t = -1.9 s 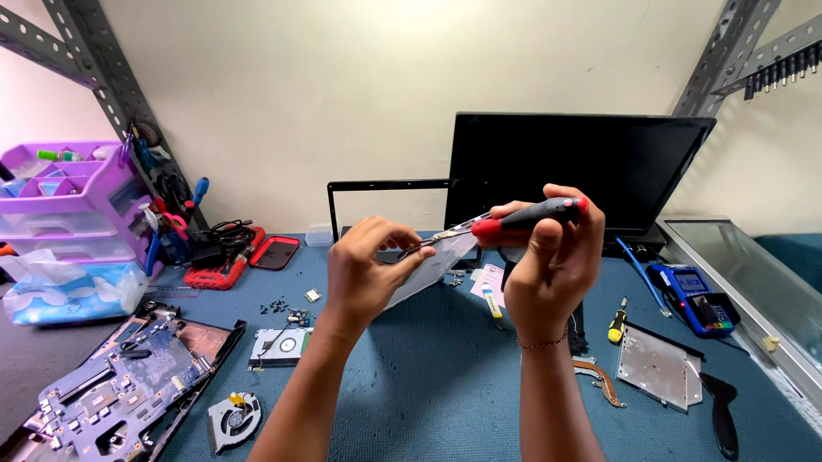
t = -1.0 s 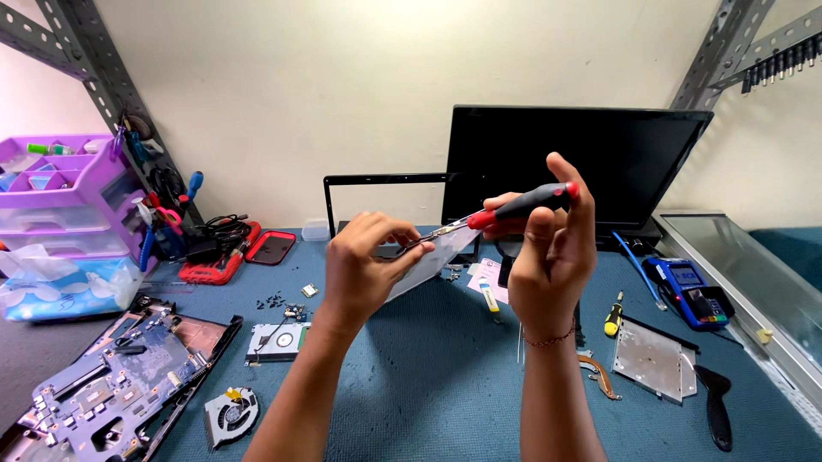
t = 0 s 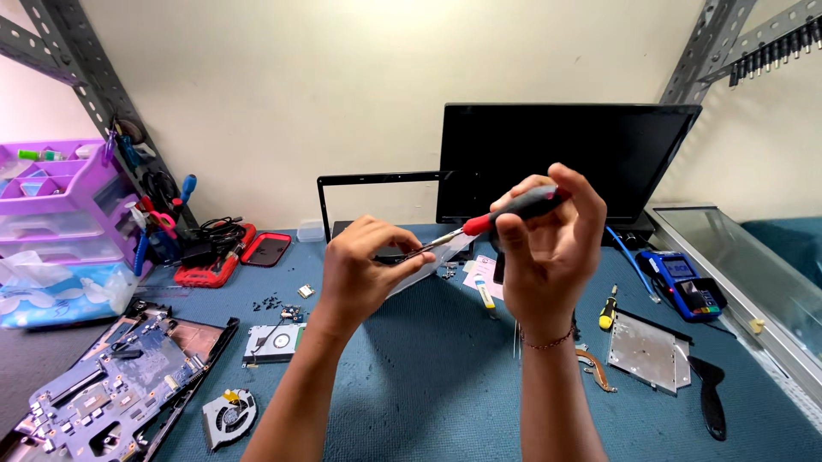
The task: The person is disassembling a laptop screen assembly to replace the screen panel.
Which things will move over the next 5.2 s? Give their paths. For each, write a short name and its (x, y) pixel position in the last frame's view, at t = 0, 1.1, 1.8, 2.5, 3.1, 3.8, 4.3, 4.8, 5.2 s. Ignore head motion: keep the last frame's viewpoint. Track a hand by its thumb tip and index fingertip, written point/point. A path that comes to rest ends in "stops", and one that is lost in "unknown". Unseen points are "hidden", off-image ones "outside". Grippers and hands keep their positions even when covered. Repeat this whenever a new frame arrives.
red and black screwdriver: (492, 219) (488, 229) (505, 220) (445, 197) (432, 203) (430, 209) (425, 212) stops
slotted metal bracket strip: (443, 240) (443, 245) (449, 239) (432, 235) (419, 251) (434, 335) stops
left hand: (432, 255)/(417, 252) (438, 260)/(418, 254) (436, 258)/(421, 250) (421, 249)/(416, 246) (427, 262)/(408, 234) (374, 216)/(369, 208) (359, 209)/(355, 207) (382, 223)/(375, 198) (378, 217)/(380, 209)
right hand: (507, 219)/(560, 171) (511, 230)/(574, 195) (552, 209)/(605, 182) (483, 207)/(524, 192) (453, 222)/(478, 206) (461, 222)/(495, 202) (456, 224)/(485, 203) (454, 225)/(477, 205) (454, 226)/(475, 205)

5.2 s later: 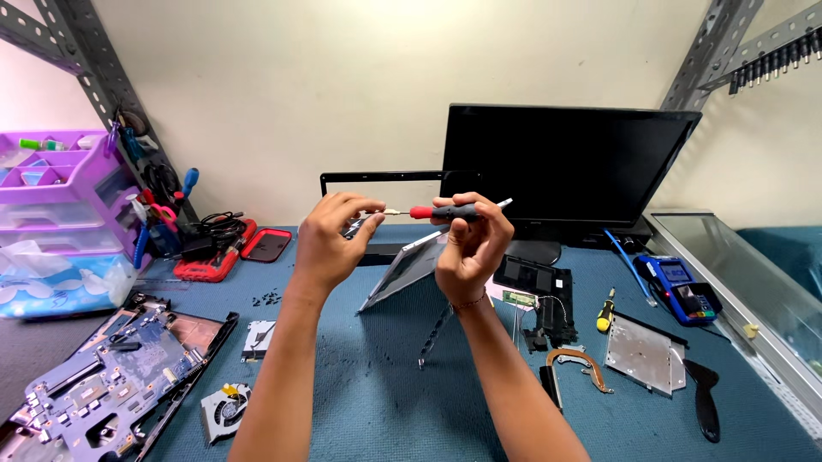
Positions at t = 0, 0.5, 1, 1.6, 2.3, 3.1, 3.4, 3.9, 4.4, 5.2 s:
red and black screwdriver: (428, 212) (428, 212) (426, 214) (425, 216) (421, 220) (433, 213) (433, 212) (425, 216) (442, 204) (530, 163)
laptop LCD panel: (417, 262) (417, 262) (421, 257) (415, 266) (399, 273) (413, 266) (412, 267) (398, 269) (423, 266) (406, 233)
slotted metal bracket strip: (435, 334) (435, 334) (437, 329) (403, 314) (249, 214) (248, 284) (251, 288) stops
left hand: (382, 214)/(384, 206) (399, 220)/(400, 205) (449, 333)/(415, 323) (374, 258)/(376, 251) (262, 211)/(261, 209) (292, 276)/(306, 263) (303, 280)/(307, 277) (372, 264)/(371, 213) (408, 262)/(419, 227) (360, 217)/(358, 200)
right hand: (459, 224)/(481, 204) (459, 224)/(481, 204) (461, 226)/(481, 205) (459, 228)/(480, 204) (454, 224)/(463, 212) (466, 222)/(450, 205) (467, 221)/(452, 209) (458, 220)/(480, 205) (484, 210)/(506, 196) (523, 185)/(511, 175)

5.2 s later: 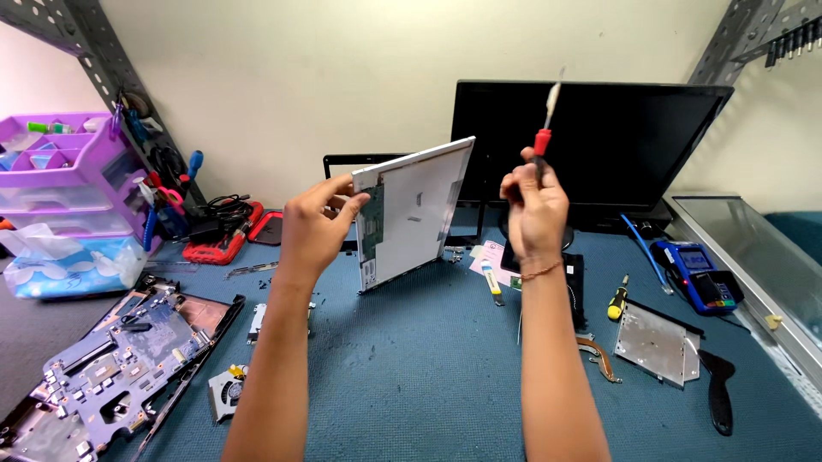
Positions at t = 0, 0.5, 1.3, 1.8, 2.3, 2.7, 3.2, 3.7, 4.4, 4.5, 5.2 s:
red and black screwdriver: (542, 141) (481, 189) (515, 167) (506, 169) (489, 185) (486, 185) (461, 187) (497, 180) (567, 179) (568, 180) (525, 186)
laptop LCD panel: (411, 214) (415, 215) (410, 229) (413, 207) (404, 216) (397, 221) (390, 229) (417, 236) (423, 241) (424, 241) (427, 246)
left hand: (363, 198)/(361, 181) (360, 240)/(364, 233) (334, 217)/(343, 196) (343, 219)/(351, 223) (347, 240)/(351, 243) (351, 198)/(325, 174) (349, 197)/(369, 177) (413, 211)/(422, 210) (409, 213)/(445, 210) (411, 213)/(448, 209) (421, 218)/(459, 212)
right hand: (534, 165)/(522, 154) (451, 217)/(465, 213) (463, 201)/(489, 192) (478, 193)/(485, 198) (466, 201)/(464, 210) (461, 198)/(462, 204) (431, 228)/(449, 221) (488, 216)/(492, 200) (596, 174)/(591, 148) (594, 179)/(593, 150) (521, 188)/(558, 155)

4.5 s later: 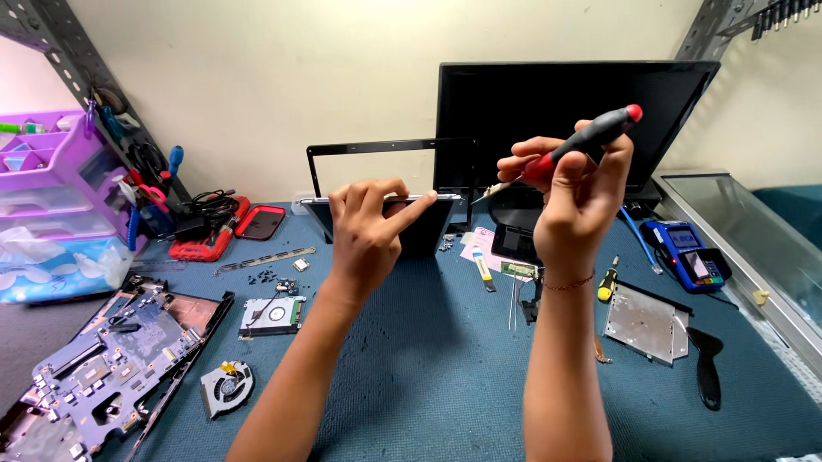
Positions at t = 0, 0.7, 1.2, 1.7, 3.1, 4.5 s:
red and black screwdriver: (552, 160) (507, 168) (498, 172) (511, 169) (507, 171) (529, 179)
laptop LCD panel: (411, 228) (414, 234) (416, 235) (421, 237) (419, 238) (426, 243)
left hand: (397, 200)/(433, 195) (407, 205)/(444, 197) (412, 207)/(448, 200) (412, 205)/(449, 202) (414, 206)/(448, 201) (423, 211)/(456, 207)
right hand: (578, 159)/(577, 129) (504, 170)/(540, 135) (495, 173)/(509, 137) (499, 185)/(564, 130) (495, 174)/(569, 122) (523, 173)/(581, 140)

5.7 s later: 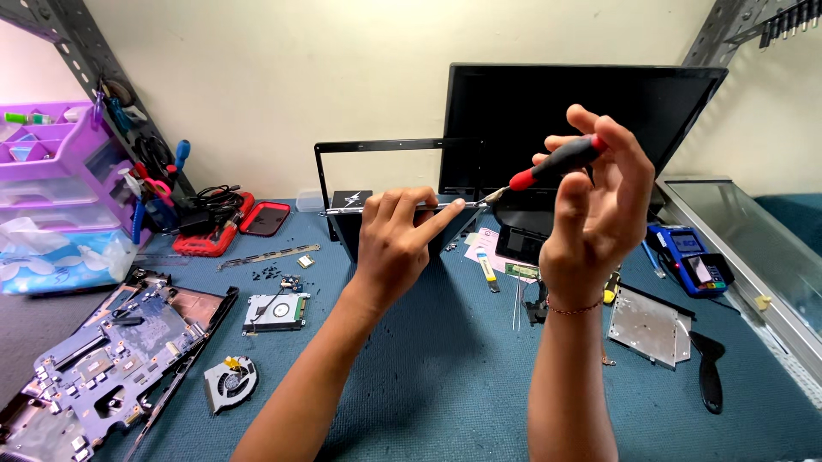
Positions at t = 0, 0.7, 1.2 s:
right hand: (571, 178)/(601, 131) (530, 176)/(599, 140) (541, 177)/(591, 123)

